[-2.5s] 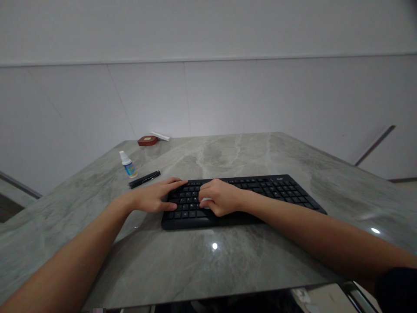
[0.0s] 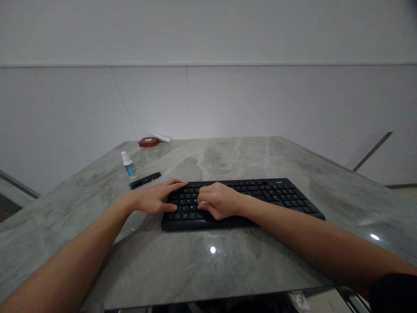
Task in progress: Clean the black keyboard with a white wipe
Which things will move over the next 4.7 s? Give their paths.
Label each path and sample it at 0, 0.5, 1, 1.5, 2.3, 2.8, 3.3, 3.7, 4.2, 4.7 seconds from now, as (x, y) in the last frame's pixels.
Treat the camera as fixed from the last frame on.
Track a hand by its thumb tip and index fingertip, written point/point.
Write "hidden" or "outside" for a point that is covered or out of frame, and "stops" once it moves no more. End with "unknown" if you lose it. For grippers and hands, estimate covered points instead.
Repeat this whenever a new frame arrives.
white wipe: (203, 203) (209, 200) (201, 201) (203, 202) (205, 199) (205, 202) (205, 195) stops
right hand: (200, 206)/(202, 209) (206, 192)/(210, 192) (197, 201)/(200, 201) (203, 205)/(200, 207) (203, 202)/(201, 204) (203, 206)/(201, 208) (203, 196)/(200, 195) (204, 202)/(202, 205) (202, 203)/(201, 206) (203, 200)/(200, 202)

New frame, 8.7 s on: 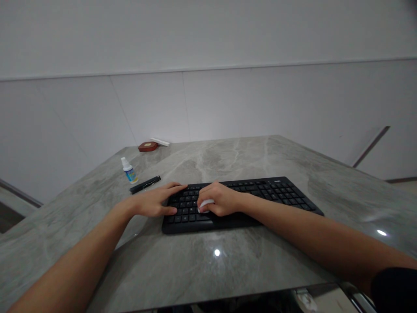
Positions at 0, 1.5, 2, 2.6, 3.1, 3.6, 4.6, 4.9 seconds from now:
white wipe: (206, 204) (206, 203) (214, 198) (214, 203) (215, 198) (215, 202) stops
left hand: (176, 210)/(188, 187) (176, 210)/(188, 187) (196, 221)/(206, 209) (194, 219)/(207, 211) stops
right hand: (200, 210)/(200, 212) (199, 210)/(199, 210) (209, 201)/(208, 202) (209, 203)/(208, 205) (210, 200)/(209, 202) (211, 202)/(209, 205) (211, 198)/(209, 199) (209, 203)/(209, 205)

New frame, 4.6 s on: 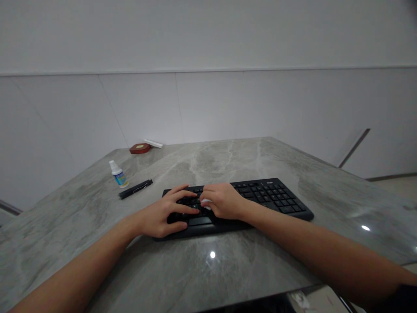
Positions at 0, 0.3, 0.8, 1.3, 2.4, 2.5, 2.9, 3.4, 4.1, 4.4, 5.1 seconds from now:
right hand: (203, 202)/(202, 203) (202, 207)/(201, 209) (200, 211)/(200, 214) (200, 211)/(200, 214) (202, 205)/(201, 207) (202, 202)/(201, 205) (201, 210)/(200, 212) (203, 203)/(201, 203) (200, 212)/(199, 214) (203, 199)/(201, 201) (205, 205)/(201, 208)

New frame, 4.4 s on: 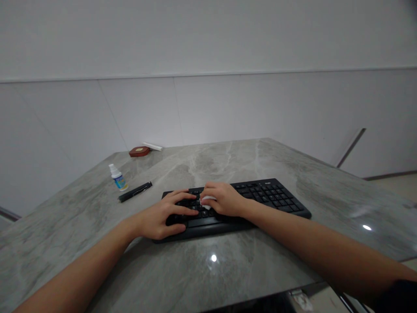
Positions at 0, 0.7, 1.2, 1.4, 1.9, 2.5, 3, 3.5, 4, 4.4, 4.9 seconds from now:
white wipe: (207, 201) (206, 205) (205, 210) (203, 210) (205, 210) (205, 204) (204, 210) (206, 207) (205, 206) (204, 213) (206, 204)
right hand: (203, 201)/(201, 202) (204, 206)/(201, 210) (200, 215)/(200, 219) (201, 213)/(199, 216) (201, 214)/(200, 217) (203, 206)/(201, 209) (200, 214)/(200, 218) (201, 209)/(201, 212) (202, 207)/(202, 211) (200, 215)/(199, 221) (202, 205)/(202, 208)

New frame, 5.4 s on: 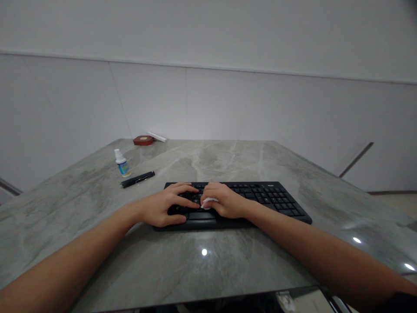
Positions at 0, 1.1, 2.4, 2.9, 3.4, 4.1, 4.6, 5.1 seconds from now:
white wipe: (208, 202) (216, 198) (215, 198) (214, 204) (215, 196) (215, 198) (216, 200) (216, 204)
right hand: (203, 203)/(203, 208) (212, 200)/(211, 204) (213, 200)/(210, 201) (211, 208)/(210, 212) (213, 198)/(211, 201) (212, 200)/(211, 202) (212, 203)/(211, 206) (211, 207)/(211, 210)

